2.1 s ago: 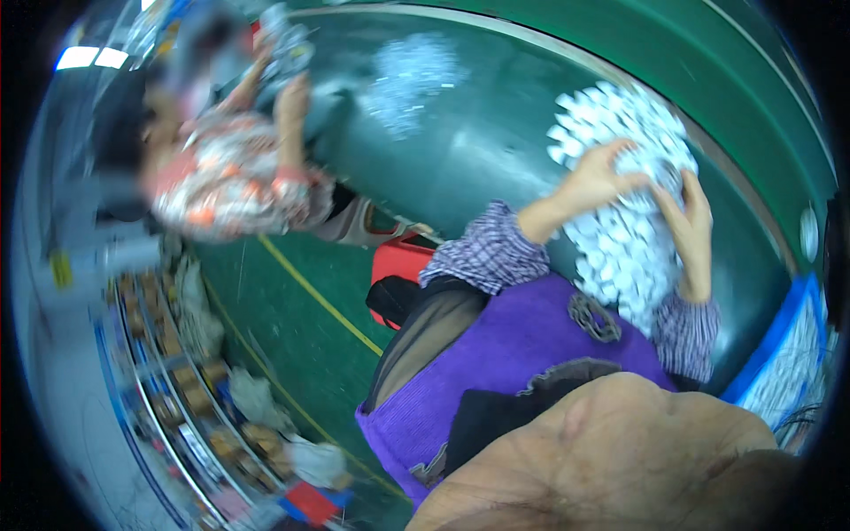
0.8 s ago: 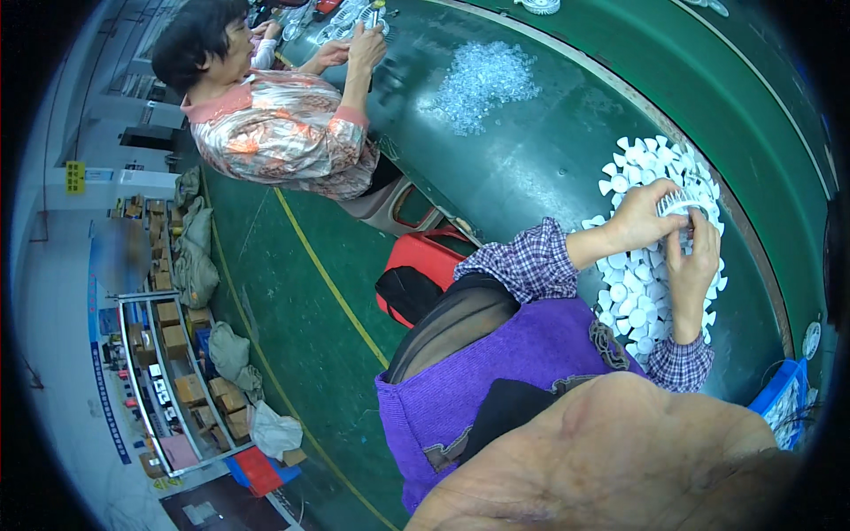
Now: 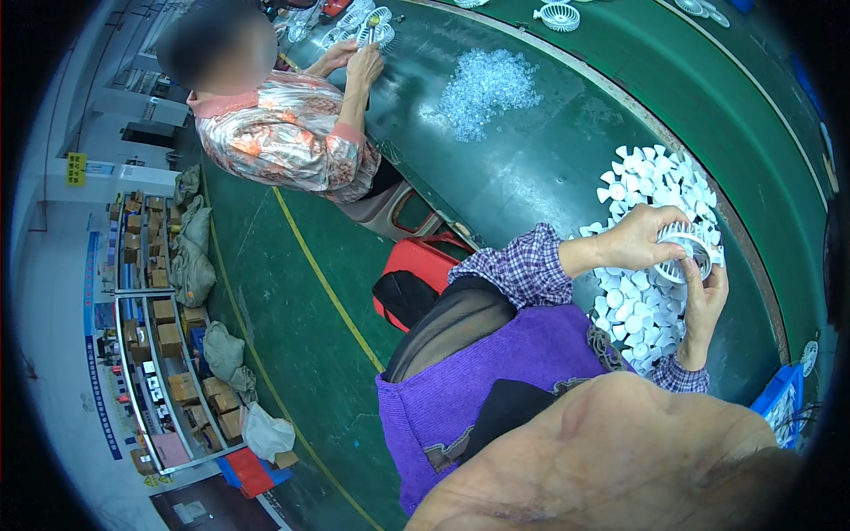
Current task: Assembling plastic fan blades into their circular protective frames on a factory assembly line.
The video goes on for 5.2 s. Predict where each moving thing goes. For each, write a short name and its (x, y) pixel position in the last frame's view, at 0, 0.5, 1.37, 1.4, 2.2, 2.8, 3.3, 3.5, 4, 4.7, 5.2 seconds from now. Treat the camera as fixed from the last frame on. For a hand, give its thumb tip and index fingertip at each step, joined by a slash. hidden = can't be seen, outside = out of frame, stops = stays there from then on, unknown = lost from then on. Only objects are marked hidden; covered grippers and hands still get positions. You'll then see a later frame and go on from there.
white round fan frame: (687, 250) (804, 313) (804, 313) (804, 313) (804, 313) (804, 313) (804, 313) (804, 313) (804, 313) hidden hidden
white round fan frame: (559, 17) (559, 17) (593, 35) (595, 34) (599, 85) (638, 174) (620, 177) (624, 169) (643, 178) (647, 176) (684, 188)
white plastic fan blade: hidden hidden hidden hidden hidden hidden (698, 193) (726, 199) (732, 290) (734, 276) (673, 194)
right hand: (688, 261)/(698, 240) (770, 273)/(769, 269) (761, 303)/(758, 298) (760, 304)/(757, 300) (759, 298)/(755, 296) (749, 275)/(749, 271) (700, 206)/(704, 184) (737, 212)/(740, 200) (748, 292)/(755, 285) (736, 290)/(746, 274) (676, 219)/(690, 196)

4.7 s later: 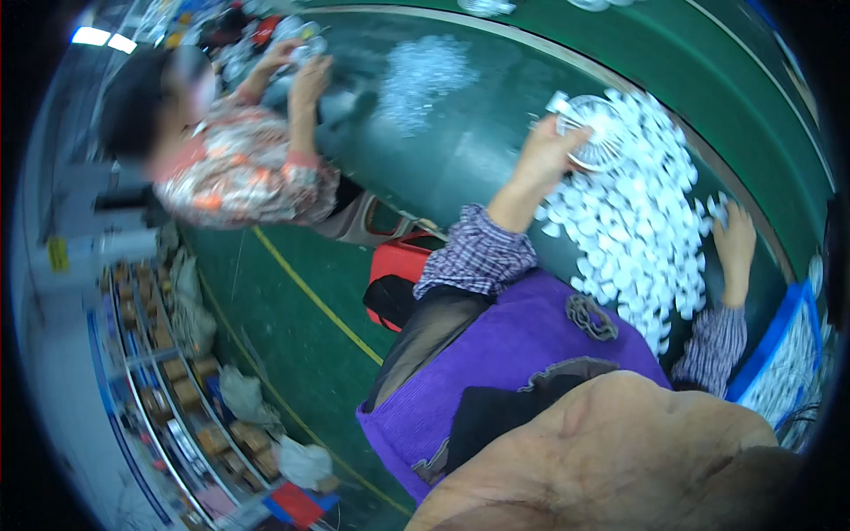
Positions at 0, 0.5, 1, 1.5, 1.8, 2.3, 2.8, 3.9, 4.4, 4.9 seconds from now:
white round fan frame: (591, 133) (630, 137) (621, 158) (660, 177) (799, 228) stops
white round fan frame: (486, 4) (486, 4) (486, 4) (486, 4) (486, 4) (486, 4) (486, 4) (486, 4) (486, 4) (636, 38)
white plastic fan blade: (717, 208) (630, 141) (633, 164) (663, 175) hidden hidden hidden hidden hidden hidden
left hand: (589, 132)/(589, 122) (612, 163)/(624, 131) (628, 162)/(626, 136) (648, 187)/(646, 162) (553, 105)/(554, 104) (532, 101)/(534, 101) (533, 103)/(535, 102) (529, 99)/(530, 98) (564, 28)/(553, 31) (616, 36)/(604, 32)
right hand: (721, 222)/(729, 204) (639, 166)/(648, 140) (661, 172)/(674, 142) (674, 184)/(675, 164) (766, 206)/(763, 203) (759, 251)/(753, 252) (757, 248)/(753, 250) (751, 250)/(748, 251) (750, 251)/(749, 247) (748, 255)/(745, 256)

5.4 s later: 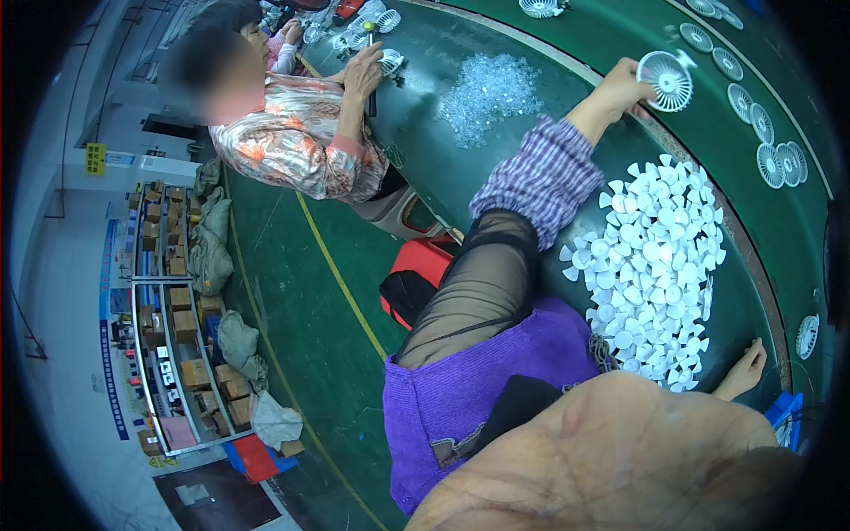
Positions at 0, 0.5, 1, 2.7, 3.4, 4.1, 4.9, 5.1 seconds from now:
white round fan frame: (664, 81) (566, 237) (638, 214) (577, 229) (572, 221) (689, 237) (629, 249) (639, 280)
white plastic fan blade: hidden hidden hidden (729, 304) (721, 295) (730, 275) (649, 247) (656, 274)
left hand: (656, 95)/(646, 76) (625, 197)/(633, 185) (592, 183)/(603, 173) (628, 200)/(633, 190) (622, 204)/(629, 192) (631, 214)/(649, 184) (658, 247)/(667, 216) (661, 269)/(675, 238)
right hand: (757, 343)/(754, 343) (760, 333)/(759, 333) (759, 333)/(759, 333) (749, 320)/(751, 302) (730, 309)/(741, 288) (725, 284)/(743, 266) (680, 252)/(697, 226) (674, 270)/(686, 247)

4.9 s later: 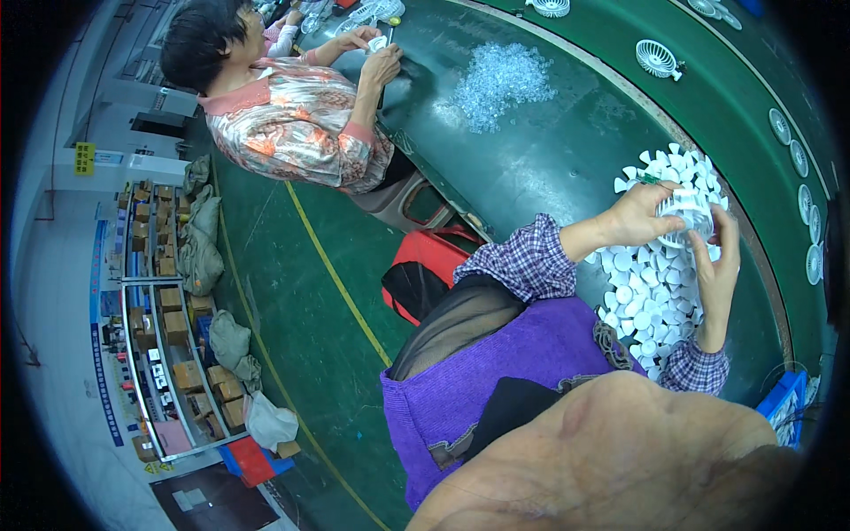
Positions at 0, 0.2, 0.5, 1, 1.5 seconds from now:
white round fan frame: (683, 216) (691, 242) (726, 241) (792, 241) (792, 241)
white round fan frame: (655, 57) (655, 57) (655, 57) (655, 57) (683, 90)
white plastic fan blade: (683, 223) (692, 244) (720, 239) (792, 241) (792, 241)
left hand: (680, 229)/(685, 202) (684, 248)/(693, 221) (683, 244)/(686, 221) (656, 73)/(644, 71) (665, 91)/(674, 97)
right hand: (698, 234)/(712, 211) (694, 250)/(702, 230) (717, 246)/(719, 237) (753, 292)/(749, 296) (750, 308)/(747, 311)

